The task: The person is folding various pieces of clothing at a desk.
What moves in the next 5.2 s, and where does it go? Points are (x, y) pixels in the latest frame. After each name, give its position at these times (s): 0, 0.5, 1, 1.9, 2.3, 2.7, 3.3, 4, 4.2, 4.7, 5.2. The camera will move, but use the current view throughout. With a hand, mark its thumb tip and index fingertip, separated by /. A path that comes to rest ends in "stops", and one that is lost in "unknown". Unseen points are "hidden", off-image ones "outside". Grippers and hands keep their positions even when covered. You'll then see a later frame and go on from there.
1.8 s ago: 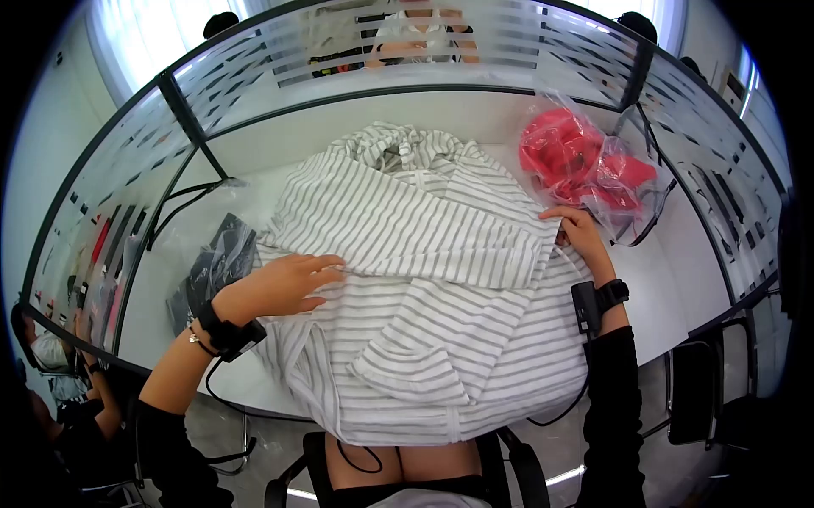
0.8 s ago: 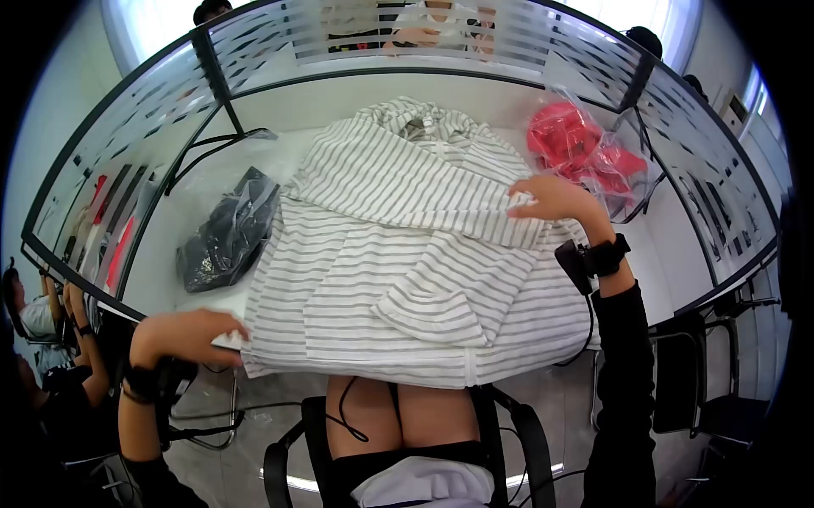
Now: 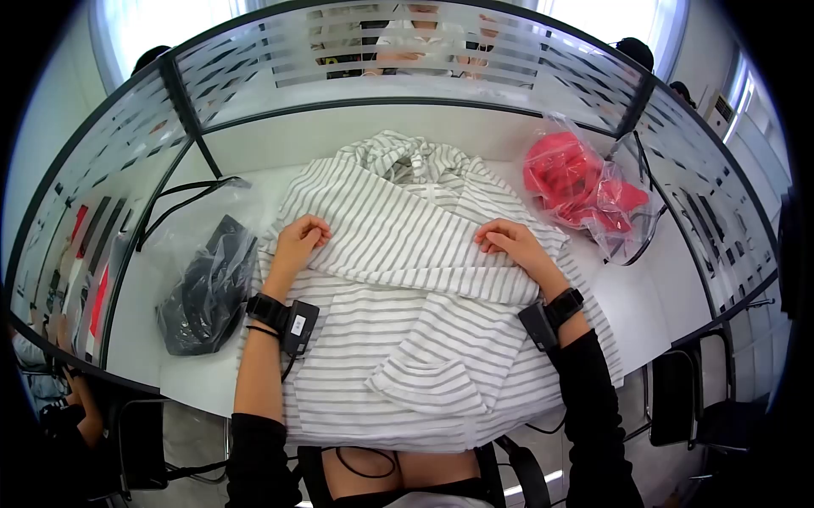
white and gray striped hoodie: (426, 292) (395, 289) (386, 282) (411, 261) (372, 288) (420, 302) (428, 289) (421, 279) (422, 283) (421, 219) (423, 296)
left hand: (317, 230)/(326, 229) (320, 231)/(327, 230) (318, 231)/(326, 231) (320, 232)/(328, 232) (320, 232)/(328, 233) (317, 220)/(324, 212) (335, 189)/(345, 180) (285, 155)/(293, 160) (296, 151)/(291, 161) (255, 148)/(261, 123) (273, 379)/(279, 360)
right hand: (490, 236)/(480, 236) (416, 186)/(407, 176) (399, 108)/(394, 92) outside (519, 110)/(496, 70) (553, 292)/(545, 268) (482, 176)/(468, 166) (516, 151)/(508, 155) (495, 156)/(503, 162) (532, 124)/(535, 114) (560, 333)/(550, 319)

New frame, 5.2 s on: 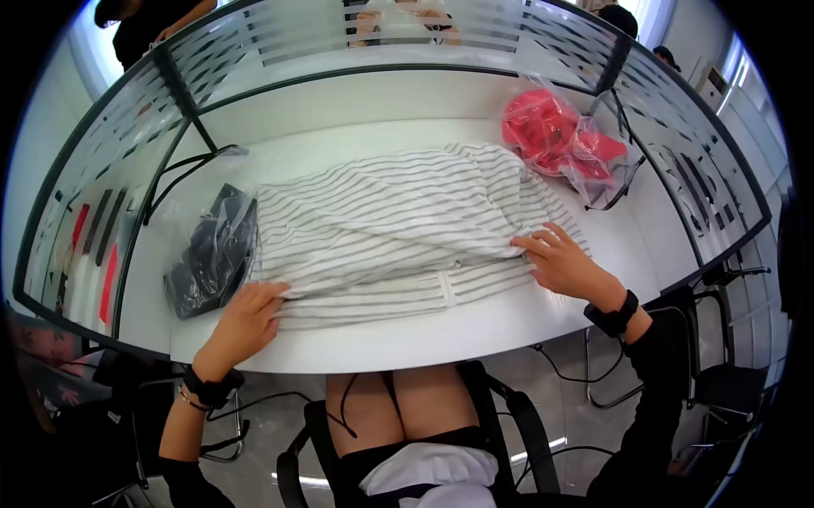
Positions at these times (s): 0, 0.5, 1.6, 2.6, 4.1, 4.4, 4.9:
left hand: (274, 322)/(279, 302) (260, 353)/(270, 339) (302, 284)/(303, 271) (309, 320)/(305, 310) (258, 228)/(264, 228) (255, 232)/(258, 224) (269, 236)/(271, 228)
right hand: (540, 270)/(529, 256) (559, 308)/(551, 294) (520, 174)/(524, 181) (531, 174)/(532, 183) (527, 184)/(531, 192) (533, 183)/(535, 189) (534, 184)/(539, 183)

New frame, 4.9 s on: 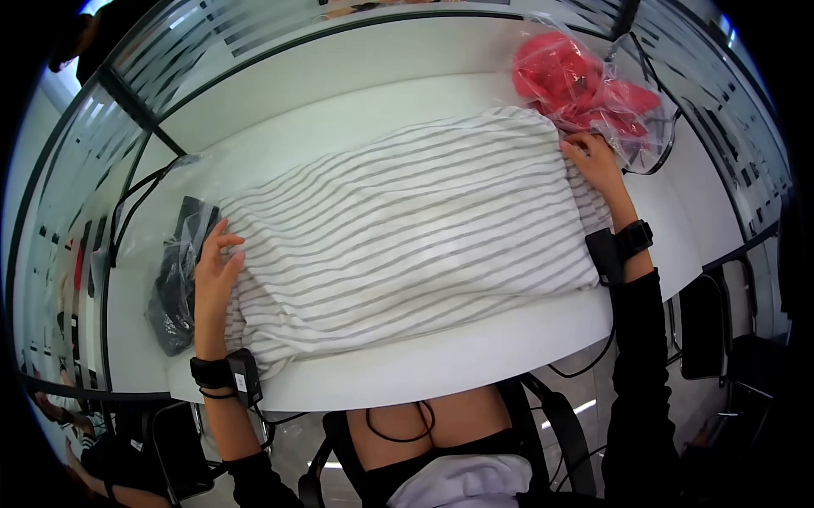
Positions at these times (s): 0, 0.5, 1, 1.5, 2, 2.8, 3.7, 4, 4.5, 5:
white and gray striped hoodie: (407, 235) (414, 236) (432, 231) (425, 233) (446, 234) (439, 230) stops
left hand: (239, 254)/(241, 243) (248, 264)/(236, 237) (256, 300)/(233, 250) (214, 304)/(216, 220) (481, 229)/(462, 134) (322, 185)/(318, 148) (331, 208)/(340, 168) (334, 215)/(345, 176) (332, 219)/(347, 183) (331, 220)/(347, 185)
right hand: (563, 145)/(568, 143) (553, 154)/(563, 137) (560, 165)/(568, 136) (542, 197)/(524, 153) (486, 225)/(467, 183) (512, 198)/(513, 202) (484, 138)/(491, 120) (471, 143)/(484, 134) (475, 125)/(485, 114) (490, 158)/(489, 168)

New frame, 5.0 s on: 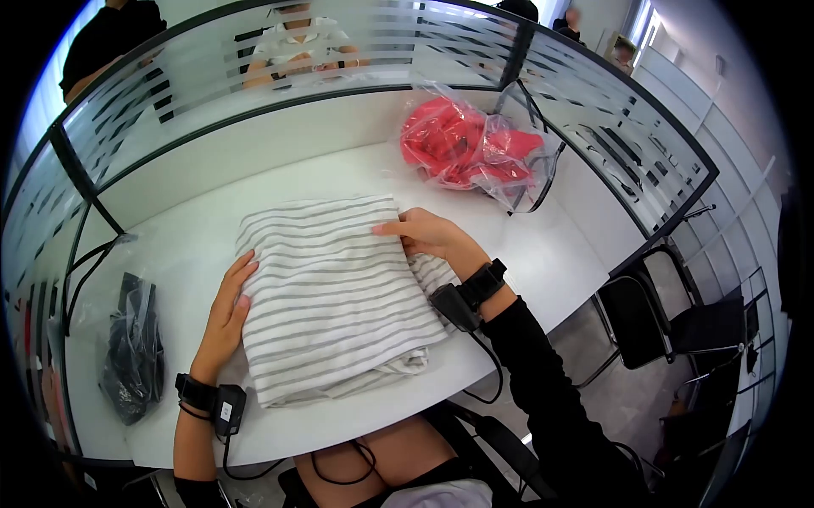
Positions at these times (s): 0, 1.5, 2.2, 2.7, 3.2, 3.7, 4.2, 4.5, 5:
white and gray striped hoodie: (333, 298) (315, 266) (306, 270) (300, 266) (292, 276) (285, 274) (288, 262) stops
left hand: (249, 296)/(259, 266) (311, 337)/(285, 298) (240, 363)/(235, 290) (242, 321)/(244, 291) (202, 291)/(207, 283) (216, 321)/(211, 295) (218, 295)/(214, 287) (214, 285)/(212, 273) (222, 297)/(216, 257)
right hand: (374, 230)/(378, 235) (341, 364)/(309, 320) (414, 318)/(353, 268) (396, 307)/(350, 244) (419, 302)/(354, 265) (350, 286)/(345, 251) (340, 249)/(338, 238) (342, 240)/(344, 237) (342, 244)/(344, 235)

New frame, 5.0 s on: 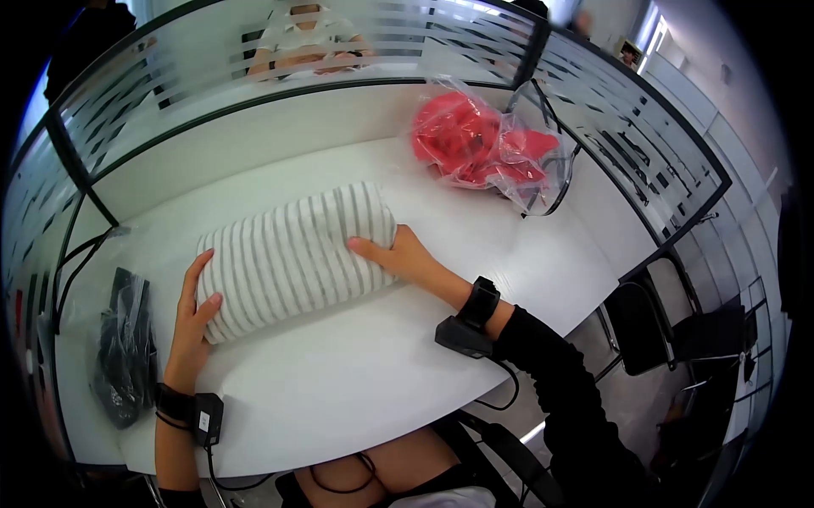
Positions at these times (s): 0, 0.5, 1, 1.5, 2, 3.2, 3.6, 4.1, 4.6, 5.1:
white and gray striped hoodie: (295, 260) (300, 262) (302, 269) (308, 264) (293, 282) (329, 297) (326, 300) (325, 302) (325, 302) (330, 294)
left hand: (220, 299)/(213, 254) (224, 296)/(219, 262) (223, 299)/(218, 268) (286, 256)/(269, 223) (268, 272)/(232, 279) (271, 257)/(269, 222) (262, 230)/(265, 248) (258, 230)/(258, 246) (254, 231)/(258, 241) (258, 229)/(263, 234)
right hand: (352, 243)/(353, 233) (358, 258)/(364, 238) (356, 253)/(360, 232) (353, 243)/(359, 218) (377, 219)/(387, 205) (349, 255)/(348, 216) (343, 259)/(342, 226) (350, 246)/(343, 226) (348, 240)/(335, 246) (338, 242)/(324, 234)

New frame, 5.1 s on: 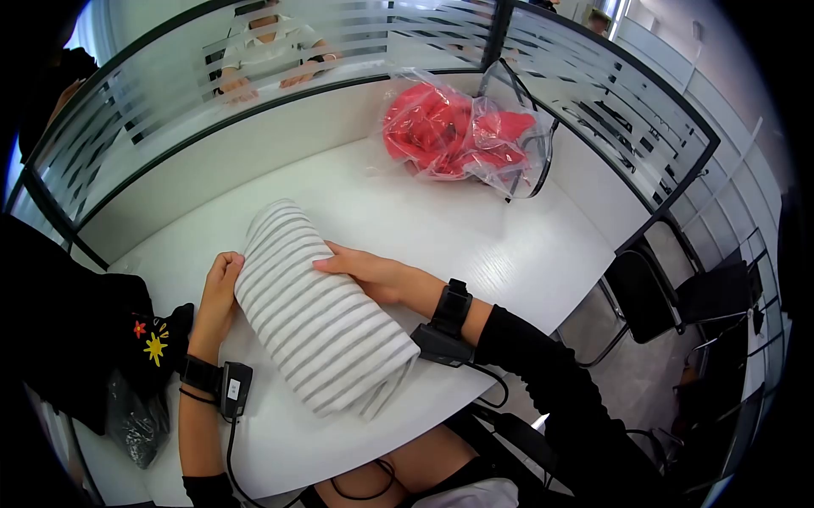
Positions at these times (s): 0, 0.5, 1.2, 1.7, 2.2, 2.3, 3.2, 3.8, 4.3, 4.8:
white and gray striped hoodie: (318, 310) (322, 301) (315, 290) (317, 291) (318, 289) (318, 289) (320, 293) (320, 291) (315, 282) (319, 289)
left hand: (239, 255)/(245, 259) (275, 266)/(234, 247) (276, 272)/(291, 270) (278, 274)/(279, 262) (275, 273)/(283, 262) (275, 273)/(282, 262) (277, 275)/(280, 263) (275, 275)/(282, 265) (289, 289)/(285, 264) (290, 294)/(294, 274)
right hand: (314, 260)/(303, 250) (326, 272)/(316, 247) (327, 259)/(317, 234) (324, 250)/(318, 243) (325, 247)/(317, 242) (324, 247)/(316, 242) (324, 246)/(319, 244) (324, 249)/(319, 237) (331, 278)/(321, 233) (333, 271)/(321, 240)

